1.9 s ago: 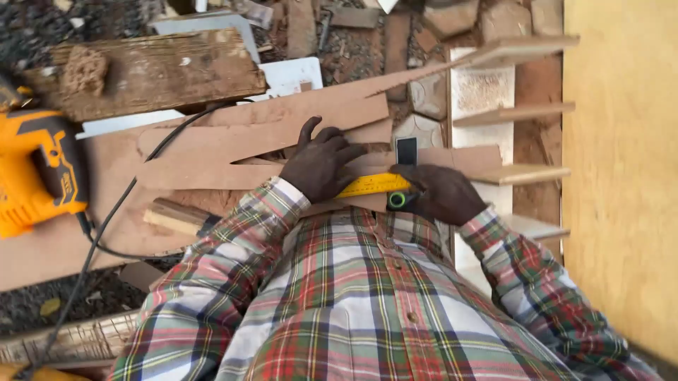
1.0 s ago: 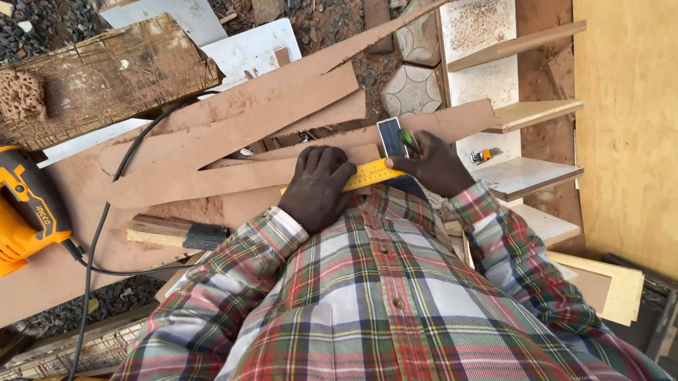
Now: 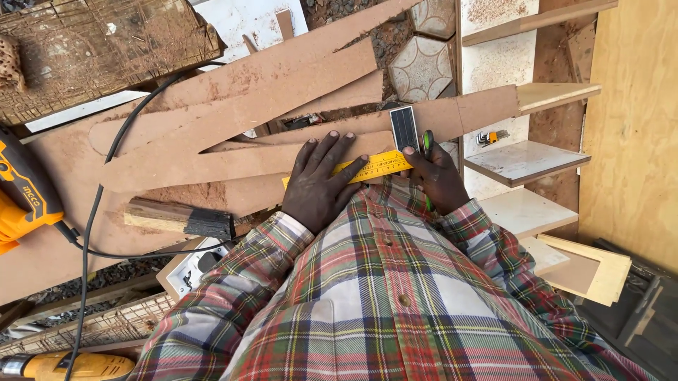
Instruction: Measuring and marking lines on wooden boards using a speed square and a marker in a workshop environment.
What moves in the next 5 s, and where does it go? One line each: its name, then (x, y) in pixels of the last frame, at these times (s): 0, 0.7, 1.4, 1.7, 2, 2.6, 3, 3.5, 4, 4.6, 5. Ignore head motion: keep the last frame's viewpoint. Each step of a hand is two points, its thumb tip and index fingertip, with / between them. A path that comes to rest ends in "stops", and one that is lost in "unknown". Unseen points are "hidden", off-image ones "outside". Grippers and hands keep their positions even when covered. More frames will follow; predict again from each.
green-handled scissors: (428, 150) (455, 130) (395, 140) (393, 138) (392, 139) (391, 142) (391, 141) (392, 140) (393, 138) (388, 143) (442, 135)
right hand: (408, 147)/(402, 143) (437, 132)/(422, 125) (393, 156)/(392, 149) (390, 155)/(385, 149) (391, 153)/(386, 149) (388, 154)/(383, 152) (387, 154)/(384, 150) (388, 151)/(385, 147) (388, 152)/(386, 146) (386, 155)/(386, 151) (425, 134)/(422, 120)

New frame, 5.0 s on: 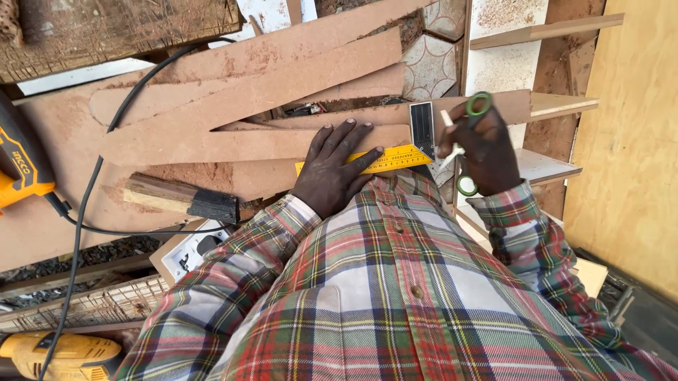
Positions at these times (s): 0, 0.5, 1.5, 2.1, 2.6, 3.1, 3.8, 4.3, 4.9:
yellow try square with black handle: (386, 159) (387, 146) (389, 118) stops
green-handled scissors: (466, 132) (472, 170) (403, 177) (404, 175) (408, 176) (408, 175) (407, 179) (450, 176) (417, 124)
left hand: (374, 174)/(381, 150) (392, 139)/(396, 137) (382, 120)/(394, 58) (389, 151)/(390, 59) stops
right hand: (449, 130)/(447, 116) (448, 173)/(433, 141) (385, 173)/(384, 206) (385, 169)/(385, 207) (391, 171)/(370, 197) (391, 168)/(365, 194) (393, 177)/(365, 191) (439, 189)/(435, 168) (409, 140)/(420, 145)

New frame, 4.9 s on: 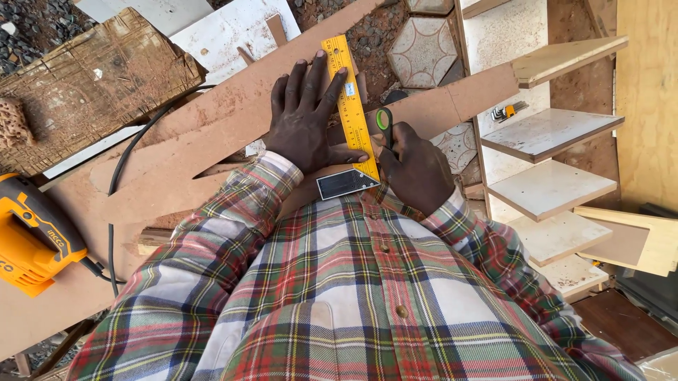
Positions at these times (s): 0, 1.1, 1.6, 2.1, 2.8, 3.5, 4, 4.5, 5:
yellow try square with black handle: (355, 125) (355, 127) (354, 126) (353, 124) (353, 120) (352, 121) (311, 163) (295, 172) (295, 172)
green-handled scissors: (386, 129) (381, 134) (411, 101) (365, 32) (357, 44) (380, 47) (323, 100) (294, 91) (279, 92)
V-shaped MDF board: (184, 178) (184, 178) (184, 178) (184, 178) (184, 178) (183, 178) (165, 237) (154, 250) (151, 251)
left hand: (368, 161)/(343, 70) (369, 156)/(344, 72) (369, 159)/(343, 71) (368, 157)/(344, 71) (370, 153)/(343, 69) (368, 154)/(343, 69) (331, 192)/(292, 116) (319, 205)/(279, 129) (318, 205)/(279, 128)
right hand: (381, 147)/(395, 149) (374, 146)/(391, 151) (400, 122)/(407, 124) (361, 55)/(368, 58) (361, 68)/(366, 47) (371, 61)/(366, 64) (316, 111)/(316, 112) (293, 112)/(297, 115) (281, 113)/(284, 113)

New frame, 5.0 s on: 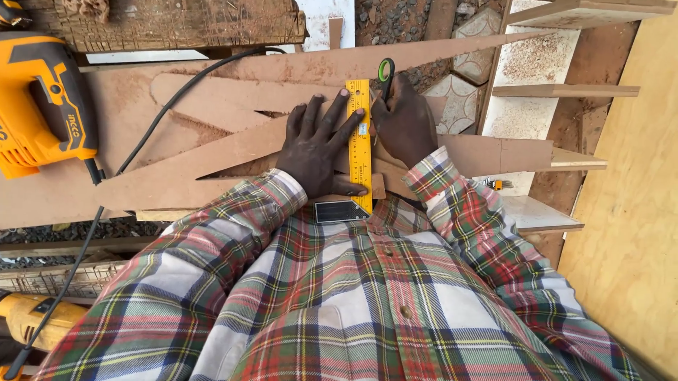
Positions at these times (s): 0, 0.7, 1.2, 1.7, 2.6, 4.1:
green-handled scissors: (385, 80) (385, 105) (386, 91) (381, 85) (380, 89) (386, 185)
right hand: (378, 99)/(377, 101) (377, 124)/(376, 129) (383, 109)/(384, 111) (375, 103)/(377, 104) (374, 105)/(379, 107) (376, 193)/(385, 197)

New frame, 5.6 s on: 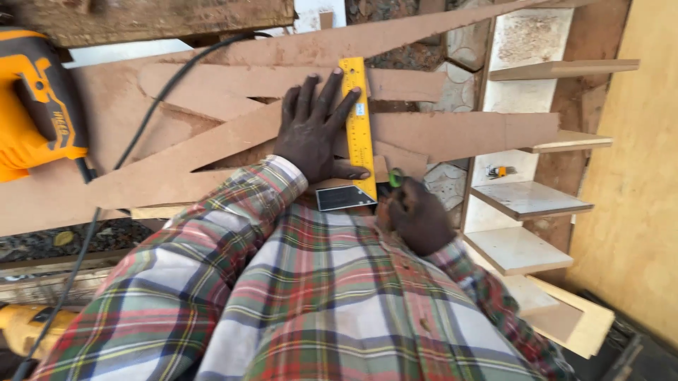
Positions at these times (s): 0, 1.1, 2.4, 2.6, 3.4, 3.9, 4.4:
yellow try square with black handle: (360, 142) (534, 117) (490, 102) (489, 106) (414, 165) (411, 168) (404, 185)
green-handled scissors: (396, 182) (526, 204) (521, 178) (520, 185) (482, 168) (475, 182) (463, 198)
V-shaped MDF board: (181, 170) (179, 171) (145, 165) (144, 154) (103, 193) stops
left hand: (367, 177)/(357, 89) (314, 134)/(297, 81) (111, 64)/(48, 43) (101, 75)/(27, 52) (393, 170)/(395, 126) (384, 175)/(393, 155) (376, 191)/(389, 171)
right hand: (392, 199)/(397, 203) (503, 169)/(497, 176) (492, 153)/(484, 149) (490, 160)/(482, 158) (449, 178)/(448, 181) (443, 169)/(437, 185) (432, 182)/(427, 200)

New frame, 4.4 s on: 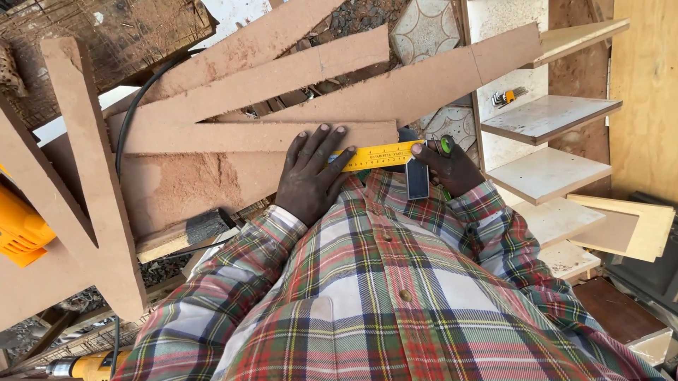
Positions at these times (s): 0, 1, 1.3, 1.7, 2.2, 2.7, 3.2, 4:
yellow try square with black handle: (379, 156) (382, 159) (373, 161) (373, 157) (373, 131) (371, 156) (365, 159) (360, 159)
green-handled scissors: (446, 150) (446, 153) (445, 149) (444, 148) (456, 177) (456, 172) (442, 158) (407, 129)
left hand: (352, 171)/(357, 148) (354, 173)/(362, 149) (375, 193)/(374, 165) (379, 153)/(386, 169) (340, 133)/(375, 138) (355, 158)/(365, 159) (354, 157)/(365, 164) (360, 159)/(361, 164)
right hand: (408, 144)/(412, 163) (413, 149)/(416, 167) (412, 142)/(416, 162) (409, 142)/(417, 167) (432, 155)/(429, 132) (428, 161)/(424, 131) (420, 144)/(411, 133) (408, 149)/(399, 146)

